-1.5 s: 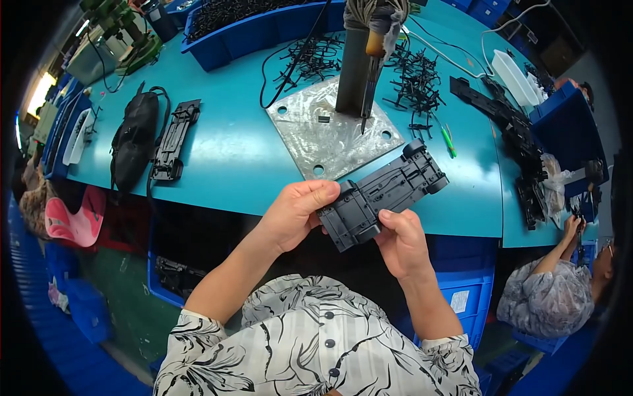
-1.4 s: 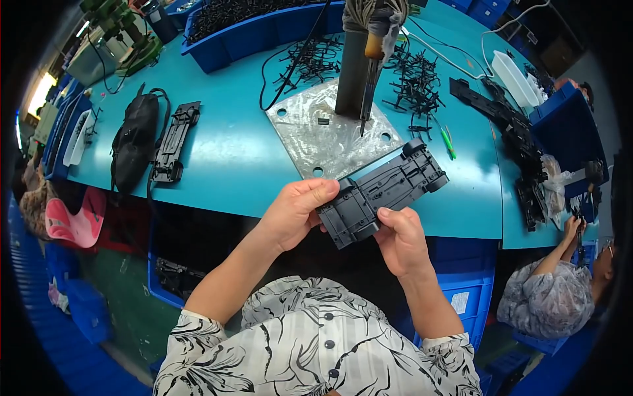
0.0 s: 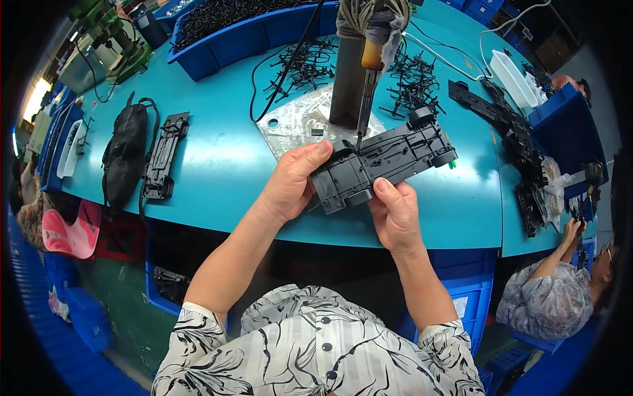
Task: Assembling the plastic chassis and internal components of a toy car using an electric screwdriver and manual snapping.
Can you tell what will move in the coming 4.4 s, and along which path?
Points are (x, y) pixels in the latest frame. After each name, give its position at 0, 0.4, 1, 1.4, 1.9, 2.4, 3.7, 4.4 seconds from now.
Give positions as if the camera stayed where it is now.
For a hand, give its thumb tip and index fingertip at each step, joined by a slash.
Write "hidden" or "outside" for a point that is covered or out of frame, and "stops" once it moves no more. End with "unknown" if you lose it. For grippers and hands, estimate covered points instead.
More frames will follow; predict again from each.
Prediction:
black plastic toy car chassis: (382, 162) (382, 162) (382, 161) (383, 160) (383, 159) (377, 159) (366, 150) (375, 144)
left hand: (326, 140)/(345, 150) (324, 138)/(345, 151) (323, 138)/(346, 149) (323, 138)/(346, 149) (323, 139)/(346, 149) (321, 138)/(344, 145) (312, 135)/(336, 141) (324, 133)/(346, 141)
right hand: (380, 181)/(365, 165) (379, 181)/(366, 165) (379, 181)/(367, 164) (379, 180)/(369, 166) (380, 182)/(369, 172) (382, 174)/(369, 163) (369, 166)/(359, 158) (377, 160)/(369, 155)

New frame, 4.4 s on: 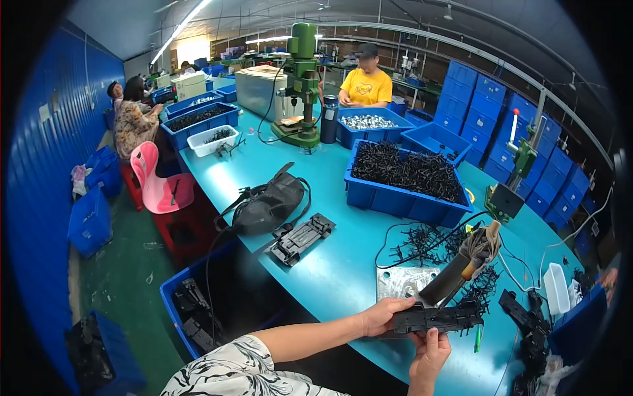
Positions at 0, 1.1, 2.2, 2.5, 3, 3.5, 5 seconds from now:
black plastic toy car chassis: (438, 318) (434, 322) (436, 312) (436, 312) (436, 312) (436, 313) (435, 337)
left hand: (413, 298)/(421, 309) (410, 299)/(417, 308) (407, 290)/(415, 302) (407, 289)/(415, 301) (408, 289)/(415, 302) (407, 289)/(415, 302) (423, 316)/(417, 331)
right hand: (435, 327)/(432, 323) (431, 335)/(422, 334) (436, 323)/(426, 326) (435, 322)/(426, 325) (436, 322)/(426, 324) (435, 322)/(426, 325) (439, 346)/(433, 348)

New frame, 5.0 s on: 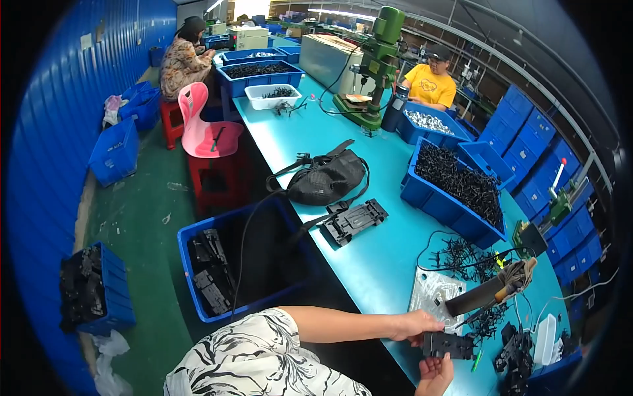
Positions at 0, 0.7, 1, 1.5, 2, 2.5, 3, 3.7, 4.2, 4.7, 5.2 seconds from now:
black plastic toy car chassis: (448, 346) (444, 374) (439, 367) (381, 356) (379, 345) (377, 345) (366, 369) (367, 369) (366, 369) (376, 368) (382, 365)
left hand: (444, 324)/(434, 336) (412, 366)/(425, 358) (401, 349)/(414, 336) (392, 315)/(399, 312) (395, 314)/(402, 310) (390, 326)/(396, 321) (382, 345)/(380, 349) (384, 352)/(389, 354) (382, 352)/(390, 350) (387, 359)/(398, 347) (387, 354)/(404, 345)
right hand: (448, 356)/(442, 355) (429, 379)/(431, 373) (427, 372)/(431, 368) (406, 358)/(404, 348) (411, 344)/(425, 330) (402, 348)/(412, 338) (393, 361)/(393, 364) (394, 369)/(396, 370) (392, 364)/(393, 364) (395, 362)/(405, 355) (392, 364)/(403, 354)

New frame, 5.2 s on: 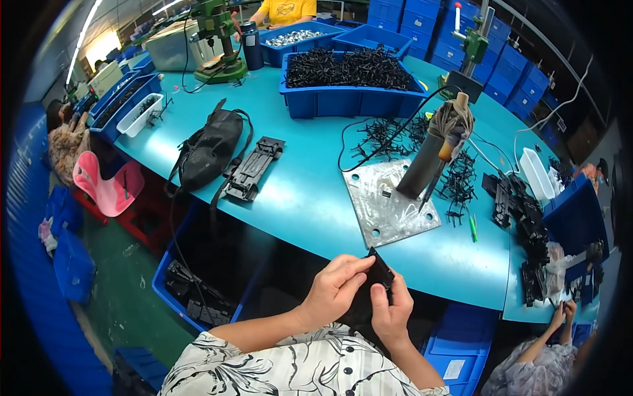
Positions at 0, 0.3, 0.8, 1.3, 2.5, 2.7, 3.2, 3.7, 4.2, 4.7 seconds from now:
black plastic toy car chassis: (365, 292) (374, 294) (372, 292) (385, 288) (396, 260) stops
left hand: (362, 279)/(373, 260) (366, 271)/(367, 253) (364, 262)/(371, 259) (378, 252)/(386, 250) (406, 208)/(410, 216) (407, 206)/(412, 215) stops
right hand: (376, 286)/(380, 269) (401, 273)/(388, 262) (402, 275)/(397, 266) (413, 265)/(407, 258) (439, 235)/(433, 233) stops

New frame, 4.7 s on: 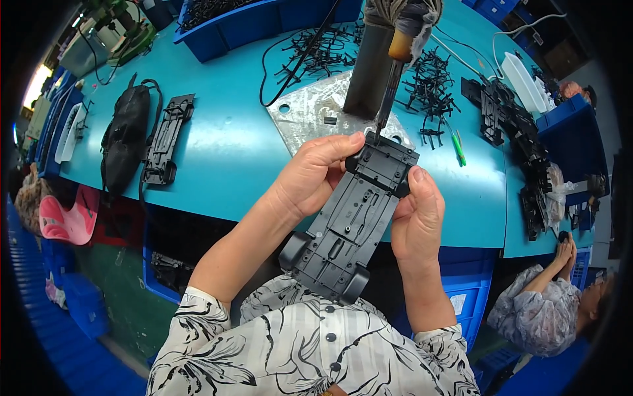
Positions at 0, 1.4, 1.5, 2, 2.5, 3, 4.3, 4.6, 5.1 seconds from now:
left hand: (358, 133)/(370, 146) (355, 135)/(367, 149) (354, 136)/(366, 151) (328, 146)/(337, 153) (320, 142)/(340, 148) (321, 136)/(337, 149) (322, 134)/(344, 149) stops
right hand: (415, 167)/(405, 168) (416, 169)/(405, 172) (416, 172)/(399, 171) (394, 164)/(375, 166) (396, 157)/(369, 158) (398, 155)/(372, 156) (399, 153)/(375, 156) (397, 150)/(384, 163) (398, 151)/(385, 163)

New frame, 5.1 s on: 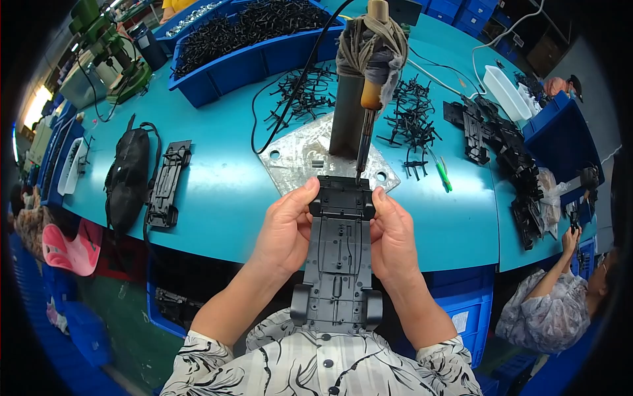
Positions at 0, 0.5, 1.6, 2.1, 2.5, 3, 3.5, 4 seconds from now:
black plastic toy car chassis: (339, 251) (340, 253) (339, 263) (351, 280) (352, 287) (219, 227) (171, 190) (176, 188)
left hand: (308, 180)/(328, 191) (309, 180)/(329, 192) (327, 223)/(332, 224) (338, 241)/(339, 243) (345, 249)/(338, 255) (211, 208)/(211, 195) (165, 172)/(163, 170) (162, 186)/(163, 177)
right hand: (380, 189)/(369, 201) (378, 190)/(366, 199) (368, 221)/(369, 225) (374, 236)/(378, 244) (377, 242)/(379, 253) (386, 221)/(378, 225) (464, 166)/(473, 163) (495, 142)/(489, 141)

